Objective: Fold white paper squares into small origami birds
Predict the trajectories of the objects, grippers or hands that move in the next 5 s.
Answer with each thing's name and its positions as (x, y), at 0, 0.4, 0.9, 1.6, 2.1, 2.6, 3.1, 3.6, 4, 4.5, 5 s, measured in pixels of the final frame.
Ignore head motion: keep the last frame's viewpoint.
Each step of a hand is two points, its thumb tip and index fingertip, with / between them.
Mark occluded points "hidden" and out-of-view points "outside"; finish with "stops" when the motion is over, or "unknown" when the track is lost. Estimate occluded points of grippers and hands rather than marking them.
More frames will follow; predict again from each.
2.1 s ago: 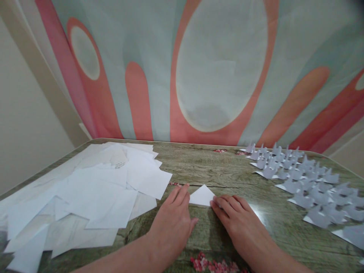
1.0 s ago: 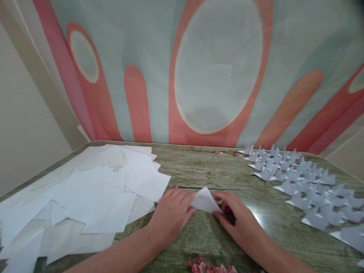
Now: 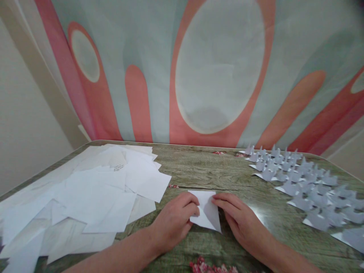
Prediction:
white paper square: (206, 208) (204, 209) (204, 201) (207, 202) (208, 199) (206, 200) (208, 204) stops
left hand: (187, 218)/(199, 219) (193, 220)/(198, 217) (197, 212)/(197, 214) (191, 203)/(198, 195) (214, 246)/(219, 206) (212, 245)/(214, 206) (193, 216)/(208, 207) (192, 216)/(210, 208) (197, 217)/(209, 209) (203, 219)/(209, 211) (207, 230)/(213, 213)
right hand: (226, 210)/(210, 203) (221, 214)/(207, 209) (221, 214)/(213, 215) (218, 201)/(220, 212) (217, 201)/(217, 209) (216, 200)/(219, 209) (218, 203)/(221, 211) (219, 204)/(222, 211) (220, 204)/(223, 210) (221, 206)/(207, 199) (220, 206)/(206, 197)

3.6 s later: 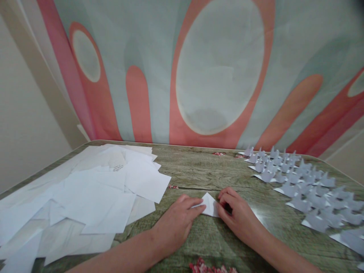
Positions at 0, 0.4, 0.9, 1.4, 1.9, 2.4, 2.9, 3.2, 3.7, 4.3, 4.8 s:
white paper square: (209, 206) (209, 206) (208, 205) (208, 205) (208, 206) (205, 206) (207, 206) (205, 199) (206, 201) (207, 202) (204, 203)
left hand: (192, 217)/(210, 209) (197, 218)/(209, 210) (202, 219)/(209, 212) (207, 231)/(213, 214) (208, 235)/(210, 214) (200, 226)/(192, 210) (205, 230)/(207, 212) (202, 224)/(204, 207) (202, 225)/(203, 207) (203, 227)/(207, 210) (193, 212)/(199, 191)
right hand: (219, 205)/(222, 212) (220, 205)/(223, 211) (221, 207)/(207, 200) (220, 207)/(206, 198) (220, 207)/(207, 199) (221, 207)/(207, 199) (220, 208)/(208, 200) (214, 217)/(204, 210) (231, 221)/(225, 217) (226, 206)/(216, 200) (219, 215)/(214, 201)

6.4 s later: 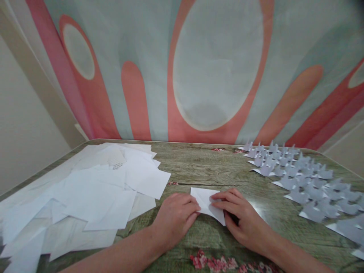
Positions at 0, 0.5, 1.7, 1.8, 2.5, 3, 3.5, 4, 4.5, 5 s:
left hand: (197, 213)/(202, 212) (198, 209)/(202, 210) (201, 209)/(205, 198) (208, 223)/(209, 201) (222, 262)/(214, 209) (218, 254)/(215, 208) (199, 207)/(203, 191) (200, 207)/(207, 198) (199, 203)/(205, 199) (219, 247)/(216, 209)
right hand: (227, 212)/(209, 208) (221, 221)/(211, 210) (216, 197)/(220, 206) (216, 198)/(220, 206) (217, 200)/(217, 204) (219, 200)/(219, 205) stops

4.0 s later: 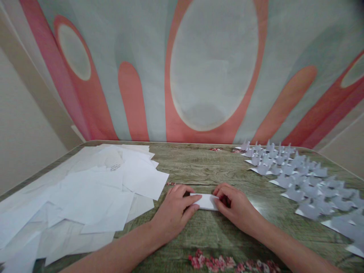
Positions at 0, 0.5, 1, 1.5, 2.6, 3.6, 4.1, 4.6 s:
left hand: (198, 207)/(205, 199) (197, 204)/(203, 199) (217, 247)/(214, 209) unknown
right hand: (219, 201)/(219, 205) (218, 200)/(219, 204) (218, 200)/(219, 204) (219, 199)/(218, 204) (220, 200)/(213, 199) (218, 212)/(210, 206) (217, 225)/(207, 208) (234, 230)/(225, 220)

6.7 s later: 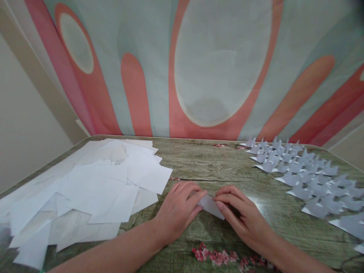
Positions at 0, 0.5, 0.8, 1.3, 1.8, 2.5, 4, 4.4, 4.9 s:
white paper square: (211, 206) (212, 206) (213, 207) (212, 207) (211, 204) (211, 204) (209, 196) (207, 196) (206, 194)
left hand: (202, 207)/(207, 195) (202, 206)/(208, 198) (201, 206)/(208, 197) (200, 206)/(207, 198) (200, 205)/(203, 207) (202, 218)/(202, 217) (200, 200)/(199, 205) (198, 200)/(204, 186) (205, 216)/(212, 206)
right hand: (222, 205)/(214, 205) (226, 199)/(218, 207) (227, 199)/(219, 207) (222, 201)/(219, 198) (222, 200)/(219, 194) (230, 199)/(218, 202) (222, 196)/(226, 206) (220, 196)/(224, 205) (218, 196)/(224, 204)

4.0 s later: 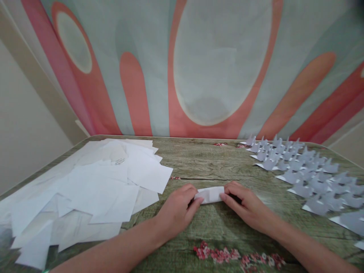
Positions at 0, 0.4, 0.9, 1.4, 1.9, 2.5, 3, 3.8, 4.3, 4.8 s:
white paper square: (209, 195) (207, 194) (206, 193) (205, 193) (206, 196) (208, 198) (208, 198) (204, 201) stops
left hand: (201, 199)/(200, 204) (198, 199)/(204, 185) (206, 215)/(213, 205) (206, 216)/(212, 204) (206, 214)/(212, 205) (203, 210)/(208, 201) (201, 210)/(208, 201) (204, 204)/(205, 188) (202, 200)/(203, 194) (202, 200)/(203, 193)
right hand: (223, 195)/(227, 205) (220, 195)/(225, 203) (219, 194)/(224, 202) (219, 192)/(218, 187) (215, 190)/(213, 193) (216, 191)/(217, 197) (217, 194)/(218, 198) (215, 197)/(211, 199) (214, 199)/(210, 199) (213, 199)/(209, 198)

